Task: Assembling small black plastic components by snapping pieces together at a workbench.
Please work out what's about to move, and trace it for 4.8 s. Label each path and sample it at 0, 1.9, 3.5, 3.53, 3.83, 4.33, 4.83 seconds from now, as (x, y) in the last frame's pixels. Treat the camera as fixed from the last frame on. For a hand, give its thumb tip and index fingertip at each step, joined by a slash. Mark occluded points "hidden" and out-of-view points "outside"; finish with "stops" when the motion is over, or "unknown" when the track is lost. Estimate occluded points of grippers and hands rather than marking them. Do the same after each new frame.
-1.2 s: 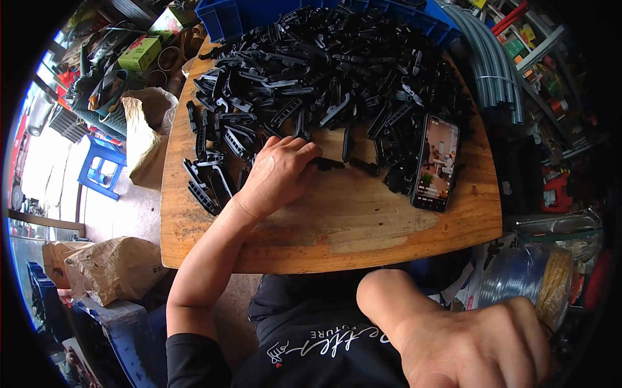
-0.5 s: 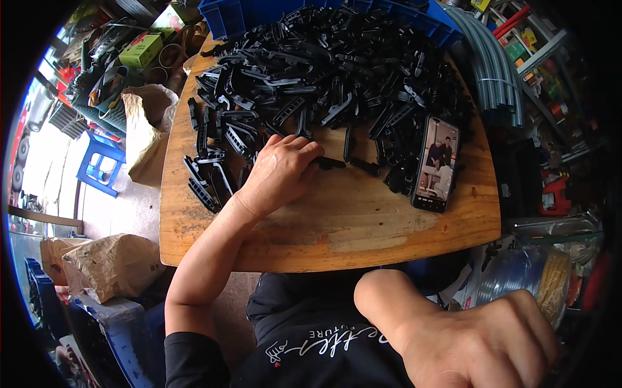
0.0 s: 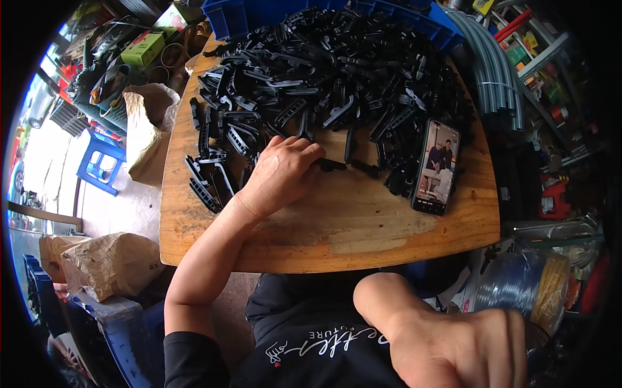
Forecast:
right hand: outside (426, 365)/(398, 387) outside outside outside (535, 373)/(468, 365) (423, 159)/(393, 201)

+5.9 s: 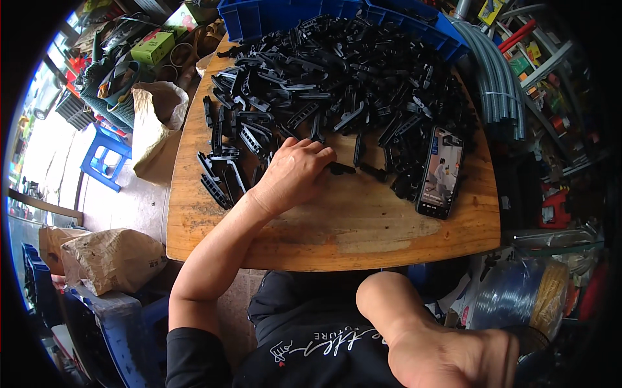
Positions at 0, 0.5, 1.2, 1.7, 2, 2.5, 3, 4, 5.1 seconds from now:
black plastic clip assembly: (339, 169) (339, 169) (339, 169) (334, 160) (332, 147) (344, 152) (351, 157) (361, 178) (329, 177)
short black plastic insert: (372, 172) (372, 172) (372, 172) (372, 172) (372, 172) (365, 160) (360, 169) hidden hidden
left hand: (322, 171)/(326, 161) (326, 174)/(330, 160) (323, 172)/(328, 161) (321, 162)/(323, 151) (318, 154)/(324, 131) (342, 172)/(346, 167) (347, 185)/(337, 167) (362, 202)/(338, 193) (323, 186)/(332, 164)
right hand: outside (462, 193)/(408, 243) outside (348, 354)/(360, 329) (439, 309)/(434, 289) (364, 174)/(365, 153) (361, 180)/(371, 163) (366, 190)/(371, 170) (358, 169)/(361, 165)

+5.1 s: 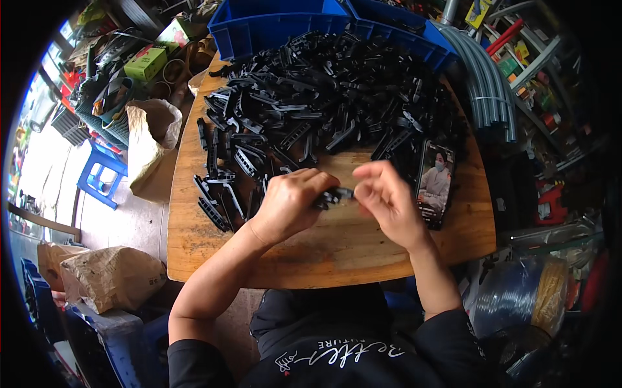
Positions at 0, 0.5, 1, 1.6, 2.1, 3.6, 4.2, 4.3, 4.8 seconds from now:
black plastic clip assembly: (328, 197) (313, 169) (336, 187) (349, 193) (327, 179) (311, 167) (307, 171) stops
black plastic lever piece: hidden hidden hidden hidden hidden (333, 156) (340, 169) (336, 163) (335, 159)
left hand: (323, 204)/(330, 182) (327, 187)/(325, 178) (344, 204)/(341, 184) (353, 209)/(342, 192) (341, 198)/(340, 190) (319, 178)/(326, 151) (333, 192)/(327, 175) (329, 186)/(325, 170) (328, 181)/(328, 164)
right hand: (356, 187)/(359, 183) (356, 178)/(357, 157) (360, 195)/(368, 179) (355, 202)/(363, 174) (378, 168)/(383, 143) (356, 164)/(351, 157) (375, 183)/(382, 173) (370, 181)/(375, 169) (369, 170)/(370, 161)

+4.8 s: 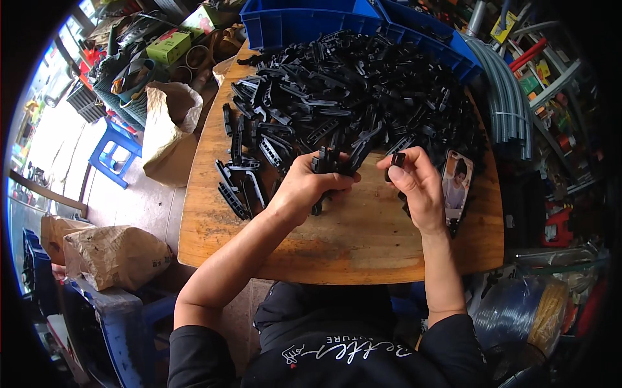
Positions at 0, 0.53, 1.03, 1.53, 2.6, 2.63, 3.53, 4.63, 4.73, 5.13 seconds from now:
black plastic clip assembly: (327, 162) (333, 162) (348, 174) (360, 181) (365, 198) (365, 197) (366, 207) (433, 65) hidden hidden
black plastic lever piece: (357, 157) (364, 160) (374, 162) (378, 165) hidden hidden hidden hidden hidden hidden
small black plastic insert: (396, 165) (381, 174) (382, 177) hidden hidden hidden hidden hidden hidden hidden
black plastic clip body: (369, 131) (369, 131) (369, 131) (369, 131) (369, 131) (369, 131) (369, 131) (369, 131) (367, 133) (358, 140)
left hand: (348, 179)/(349, 162) (353, 184)/(354, 171) (361, 193)/(359, 175) (369, 197)/(359, 179) (368, 210)/(363, 191) (367, 210)/(363, 190) (370, 227)/(378, 198) (350, 161)/(357, 144) (368, 149)/(384, 136) (362, 148)/(373, 137)
right hand: (391, 171)/(392, 163) (392, 172)/(388, 158) (384, 180)/(383, 166) (376, 191)/(380, 155) (373, 214)/(380, 177) (373, 214)/(381, 177) (382, 186)/(387, 187) (446, 45)/(438, 45) (469, 15)/(464, 19) (424, 147)/(413, 133)

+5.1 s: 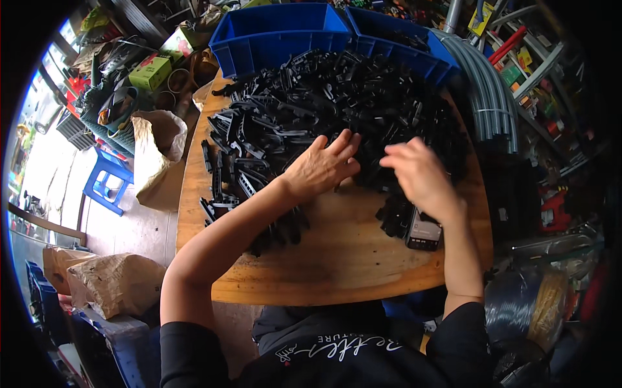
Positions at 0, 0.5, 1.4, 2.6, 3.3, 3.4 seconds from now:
black plastic clip body: (327, 175) (318, 183) (332, 192) (341, 217) (329, 195) (321, 191)
left hand: (337, 172)/(347, 161) (314, 195)/(315, 185) (332, 219)/(322, 201) (346, 231)/(334, 220) (327, 215)/(331, 189) (327, 213)/(331, 198)
right hand: (397, 168)/(385, 155) (370, 204)/(367, 194) (346, 209)/(347, 195) (342, 229)/(353, 206) (349, 193)/(349, 181) (349, 195)/(350, 182)

